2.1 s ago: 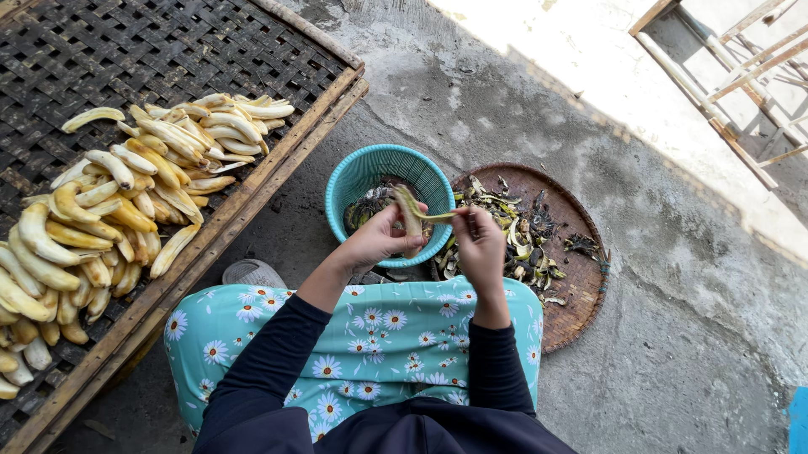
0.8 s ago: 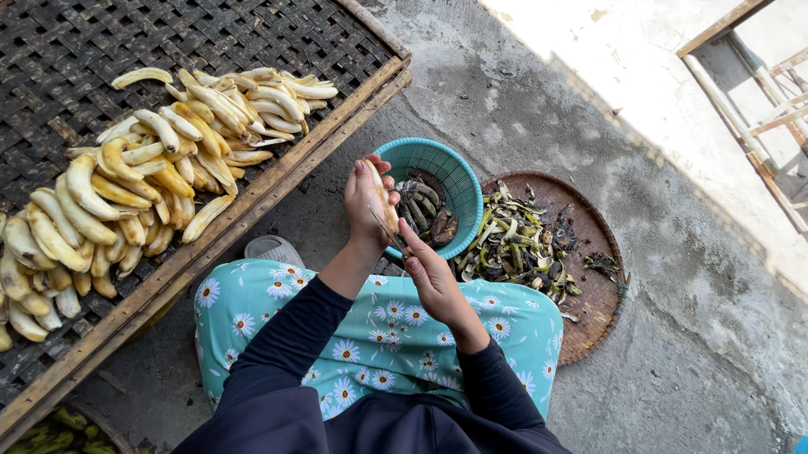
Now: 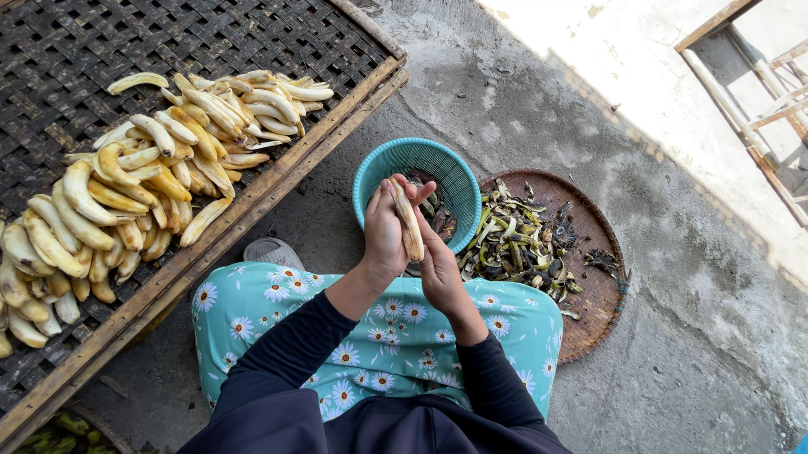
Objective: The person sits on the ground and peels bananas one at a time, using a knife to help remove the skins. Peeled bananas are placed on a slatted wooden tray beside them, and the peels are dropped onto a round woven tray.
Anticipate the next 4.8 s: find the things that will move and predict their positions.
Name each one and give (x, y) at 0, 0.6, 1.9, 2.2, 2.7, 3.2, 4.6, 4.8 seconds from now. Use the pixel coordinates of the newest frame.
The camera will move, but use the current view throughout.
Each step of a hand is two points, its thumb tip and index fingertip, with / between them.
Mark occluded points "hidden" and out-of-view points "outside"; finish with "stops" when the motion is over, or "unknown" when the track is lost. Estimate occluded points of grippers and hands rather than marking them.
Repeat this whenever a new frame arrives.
kitchen knife: (414, 227) (431, 195) (487, 207) (480, 205) (476, 202) (462, 218) (468, 230) (542, 249)
small green-skinned banana: hidden hidden hidden hidden (415, 168) (398, 182) (411, 182) (376, 171)
left hand: (384, 183)/(403, 186) (421, 197)/(417, 184) (396, 225)/(402, 221) (403, 228)/(412, 222) (423, 167)/(416, 161) (414, 182)/(408, 168) (410, 185)/(407, 160) (377, 174)/(363, 148)
right hand: (415, 244)/(414, 209) (441, 223)/(452, 183) (487, 229)/(510, 203) (479, 228)/(501, 200) (475, 224)/(495, 198) (466, 220)/(473, 192) (482, 216)/(459, 217) (558, 241)/(544, 236)

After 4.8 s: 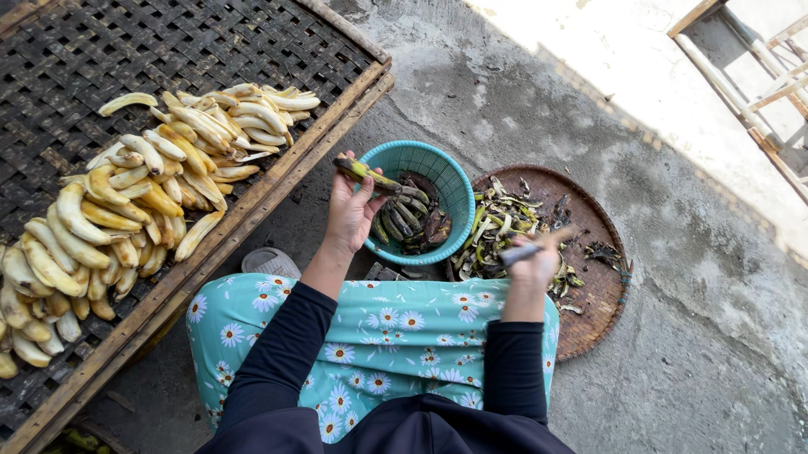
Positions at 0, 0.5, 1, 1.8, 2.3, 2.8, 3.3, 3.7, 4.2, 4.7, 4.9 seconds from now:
kitchen knife: (540, 245) (468, 249) (406, 229) (454, 207) (491, 242) (422, 213) (429, 209) (551, 209) (420, 209) (480, 221) (506, 201)
small green-skinned banana: (367, 175) (397, 189) (413, 195) (429, 217) (414, 219) (402, 211) (413, 216) (438, 241) (397, 216) (412, 222) (414, 220)
left hand: (368, 179)/(353, 154) (386, 181)/(400, 170) (403, 192)/(415, 171) (417, 208)/(435, 193) (422, 216)/(425, 199) (406, 207)/(411, 196) (419, 213)/(427, 209) (441, 241)/(451, 233) (409, 211)/(417, 209) (418, 221)/(425, 213) (412, 215)/(424, 212)
right hand: (556, 236)/(541, 231) (471, 226)/(479, 191) (427, 255)/(419, 218) (473, 225)/(470, 196) (486, 219)/(498, 204) (421, 238)/(421, 228) (428, 235)/(431, 228) (536, 218)/(539, 218) (421, 238)/(426, 225) (465, 218)/(468, 212) (492, 212)/(495, 209)

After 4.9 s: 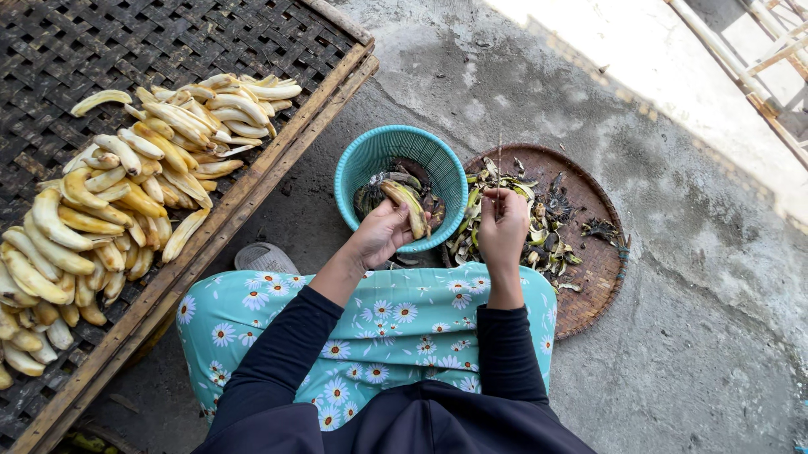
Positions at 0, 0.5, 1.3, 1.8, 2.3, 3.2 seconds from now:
kitchen knife: (499, 183) (421, 199) (426, 207) (487, 200) (462, 197) (377, 229)
small green-skinned banana: (407, 207) (404, 207) (399, 205) (417, 216) (434, 210) (356, 193)
left hand: (405, 202)/(417, 198) (408, 208)/(411, 196) (402, 202)/(409, 190) (421, 223)/(421, 196) (432, 224)/(420, 178) (327, 166)/(344, 156)
right hand: (485, 195)/(488, 191) (424, 225)/(426, 215) (414, 228)/(421, 210) (482, 194)/(482, 192) (436, 218)/(439, 205) (389, 250)/(381, 212)

